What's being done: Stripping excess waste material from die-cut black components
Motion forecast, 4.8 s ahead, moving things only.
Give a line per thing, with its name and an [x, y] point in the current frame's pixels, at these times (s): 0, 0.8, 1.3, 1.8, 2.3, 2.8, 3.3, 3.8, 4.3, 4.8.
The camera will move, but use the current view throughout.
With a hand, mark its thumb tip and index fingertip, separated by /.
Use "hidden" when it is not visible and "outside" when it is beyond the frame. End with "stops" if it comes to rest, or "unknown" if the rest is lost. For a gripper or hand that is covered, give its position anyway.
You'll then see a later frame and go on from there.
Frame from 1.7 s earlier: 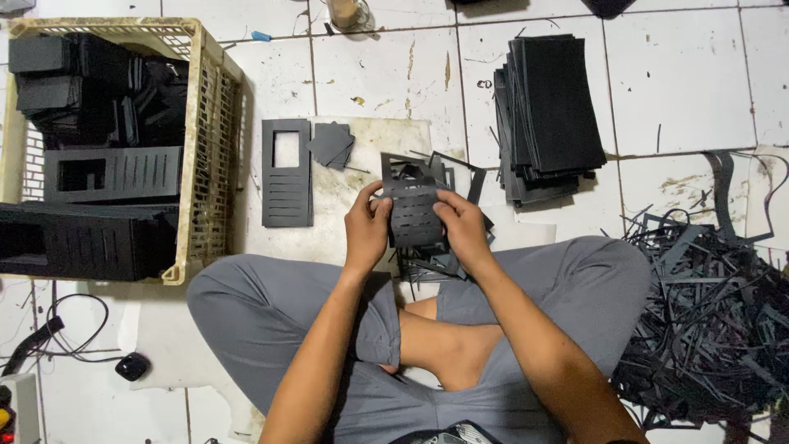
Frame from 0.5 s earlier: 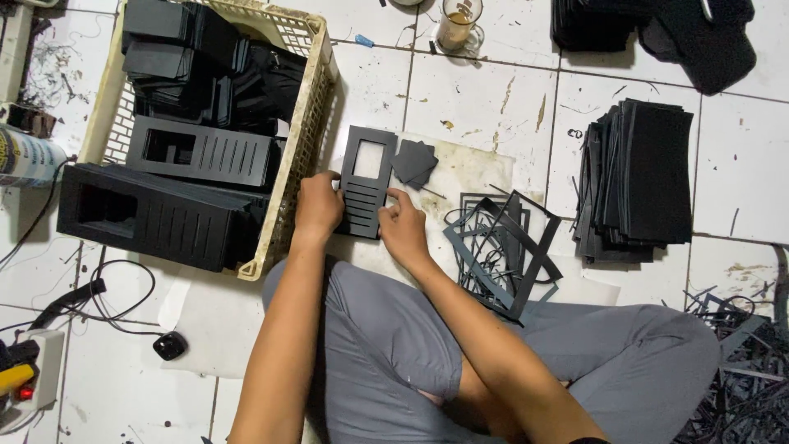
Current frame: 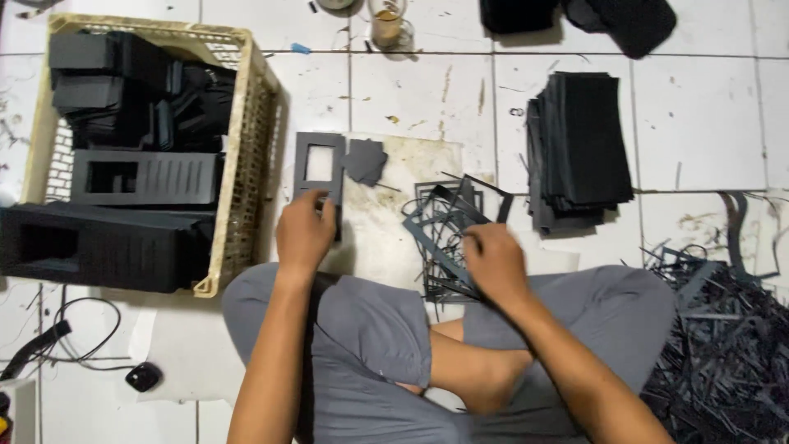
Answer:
black slotted die-cut panel: [592, 139] [592, 139] [602, 143] [610, 158] [467, 250] [437, 230] [428, 222] [446, 240] [452, 237] [447, 253]
thin black border offcut: hidden hidden hidden hidden hidden hidden hidden hidden [428, 222] [415, 210]
left hand: [329, 204]/[326, 199] [522, 233]/[531, 229] [521, 228]/[529, 226] [521, 228]/[528, 228] [455, 217]/[453, 222] [438, 215]/[432, 216] [424, 205]/[420, 206] [450, 236]/[439, 229] [424, 194]/[438, 208] [410, 198]/[417, 208]
right hand: [469, 241]/[466, 234] [621, 199]/[634, 196] [617, 199]/[634, 196] [619, 210]/[623, 209] [507, 276]/[496, 259] [459, 230]/[456, 219] [483, 229]/[475, 227] [488, 221]/[492, 213] [466, 222]/[462, 223] [461, 250]/[463, 253]

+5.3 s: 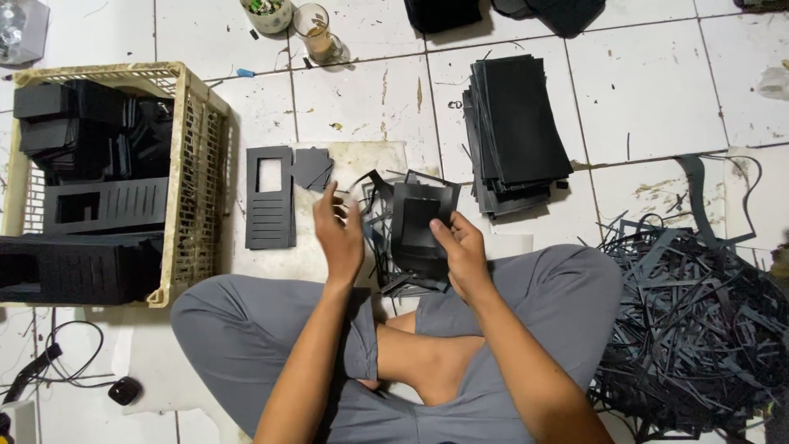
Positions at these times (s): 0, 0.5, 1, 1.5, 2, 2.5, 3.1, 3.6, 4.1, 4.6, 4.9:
black slotted die-cut panel: [420, 229] [400, 227] [402, 240] [402, 259] [388, 235] [398, 226] [403, 238] [393, 217] [402, 231] stops
small black square cutout: hidden [404, 206] [428, 196] [329, 180] [300, 165] stops
left hand: [352, 200]/[335, 181] [375, 215]/[389, 222] [378, 215]/[394, 219] [392, 232]/[400, 230] [378, 216]/[392, 213] [371, 217]/[386, 208] [392, 224]/[392, 223] [396, 224]/[395, 219] [393, 226]/[391, 228] [401, 229]/[399, 233] [388, 217]/[391, 218]
right hand: [433, 220]/[430, 220] [403, 218]/[424, 184] [433, 200]/[443, 195] [345, 184]/[348, 172] [389, 188]/[388, 179] [417, 239]/[416, 229] [411, 227]/[410, 219] [408, 228]/[407, 227] [406, 226]/[407, 217] [417, 226]/[414, 230] [409, 221]/[411, 214]

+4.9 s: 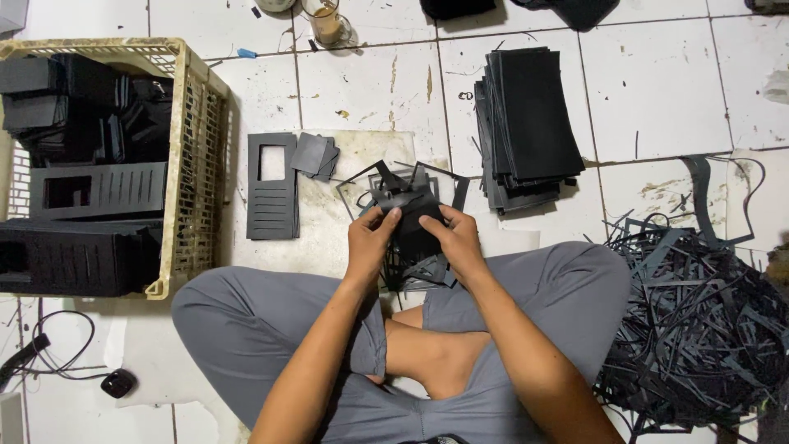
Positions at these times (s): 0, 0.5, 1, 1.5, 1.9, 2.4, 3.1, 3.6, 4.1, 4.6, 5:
black slotted die-cut panel: [412, 222] [411, 218] [409, 202] [414, 216] [412, 196] [412, 211] [405, 202] [404, 200] [405, 202] [407, 200] [414, 216]
left hand: [401, 213]/[403, 214] [404, 221]/[401, 229] [403, 214]/[403, 220] [404, 217]/[400, 227] [409, 220]/[410, 224] [404, 216]/[402, 223] [396, 211]/[398, 220] [405, 215]/[403, 226] [404, 215]/[403, 224] [407, 213]/[407, 215] [392, 217]/[421, 224]
right hand: [421, 218]/[422, 210] [419, 225]/[422, 227] [425, 217]/[421, 210] [416, 226]/[420, 224] [427, 221]/[424, 223] [420, 222]/[421, 217] [421, 218]/[418, 220] [414, 225]/[417, 227] [423, 220]/[418, 223] [434, 214]/[435, 194] [439, 210]/[422, 202]

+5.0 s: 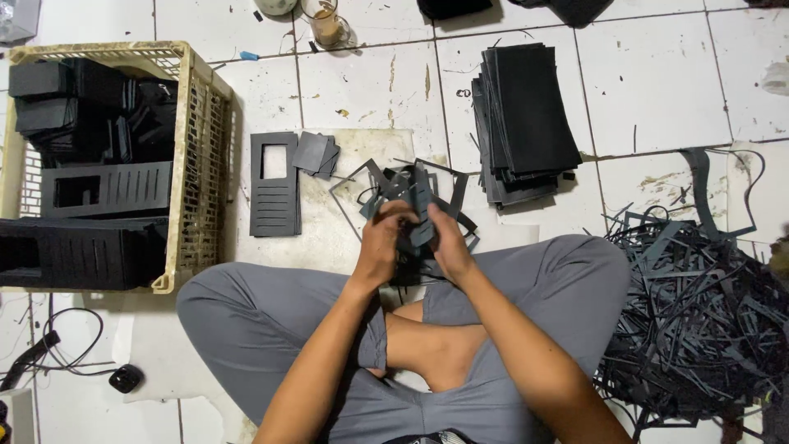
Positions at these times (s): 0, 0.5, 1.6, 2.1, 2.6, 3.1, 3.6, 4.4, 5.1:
black slotted die-cut panel: [413, 215] [405, 212] [402, 205] [399, 203] [404, 203] [396, 204] [403, 203] [418, 199] [404, 207]
left hand: [389, 214]/[418, 222] [382, 201]/[389, 214] [404, 216]/[399, 204] [404, 213]/[396, 199] [411, 218]/[402, 198] [394, 210]/[389, 199] [407, 221]/[400, 200] [403, 229]/[408, 206] [401, 209]/[396, 231]
right hand: [438, 209]/[422, 201] [428, 213]/[421, 225] [413, 212]/[412, 214] [444, 213]/[442, 214] [426, 209]/[421, 206] [414, 249]/[416, 251] [425, 218]/[424, 206] [415, 249]/[418, 249] [408, 262]/[414, 261]

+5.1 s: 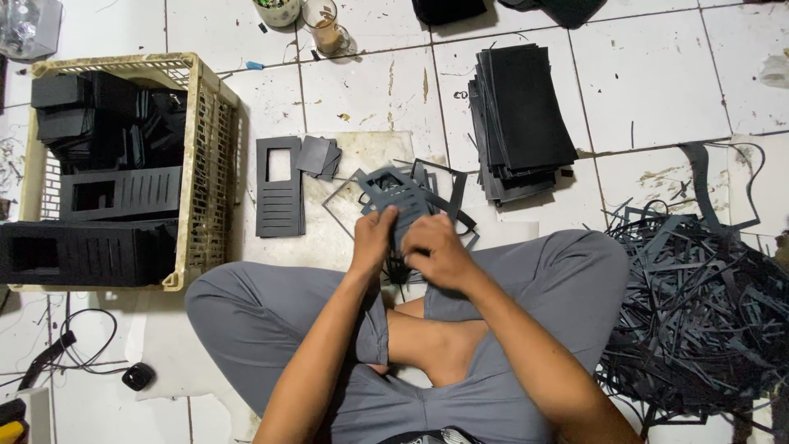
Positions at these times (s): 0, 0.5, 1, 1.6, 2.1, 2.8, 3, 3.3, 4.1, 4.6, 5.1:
black slotted die-cut panel: [398, 205] [394, 202] [391, 200] [386, 200] [395, 199] [347, 225] [295, 218] [282, 192] [284, 191] [279, 189] [277, 197]
left hand: [396, 206]/[391, 228] [384, 201]/[388, 207] [398, 215]/[391, 207] [380, 208]/[380, 200] [394, 213]/[415, 207] [316, 238]/[316, 227] [260, 219]/[260, 207] [251, 202]/[252, 193] [258, 203]/[257, 200] [261, 201]/[258, 201] [344, 213]/[350, 199]
right hand: [403, 258]/[408, 257] [428, 228]/[442, 238] [418, 214]/[416, 196] [417, 237]/[417, 240] [418, 211]/[416, 193] [367, 230]/[370, 214] [315, 211]/[317, 193] [302, 201]/[306, 184] [291, 211]/[300, 194] [293, 211]/[297, 190] [441, 212]/[434, 201]

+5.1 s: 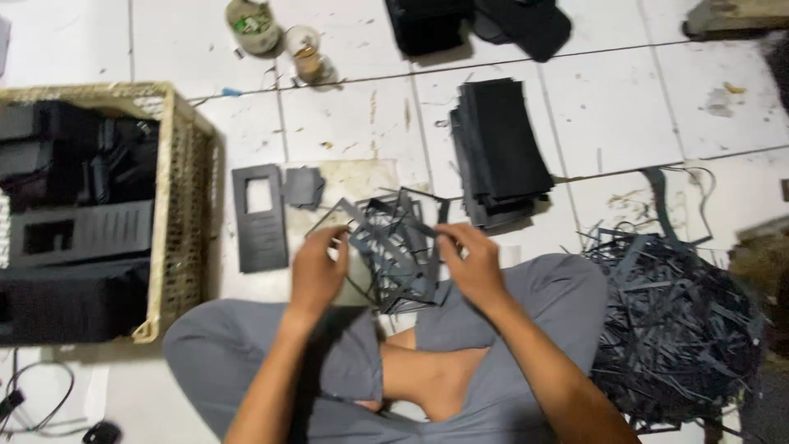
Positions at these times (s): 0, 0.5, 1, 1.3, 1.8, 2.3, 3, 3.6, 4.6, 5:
black die-cut sheet: [507, 138] [521, 147] [451, 243] [391, 265] [381, 268] [384, 269] [389, 264] [385, 270] stops
small black square cutout: hidden hidden hidden hidden [393, 237] [381, 220] [292, 187] stops
left hand: [341, 244]/[346, 229] [491, 214]/[498, 211] [415, 212]/[447, 240] [382, 246]/[387, 254] [357, 238]/[372, 241] [377, 249]/[379, 251] [364, 238]/[385, 244] [383, 235]/[380, 250] [358, 227]/[375, 234] [358, 225]/[363, 229]
right hand: [441, 240]/[434, 229] [513, 201]/[515, 193] [453, 312]/[451, 298] [426, 278]/[424, 271] [390, 246]/[395, 238] [391, 225]/[392, 229] [411, 217]/[410, 206] [400, 247]/[392, 234] [414, 217]/[405, 229] [390, 238]/[388, 251]

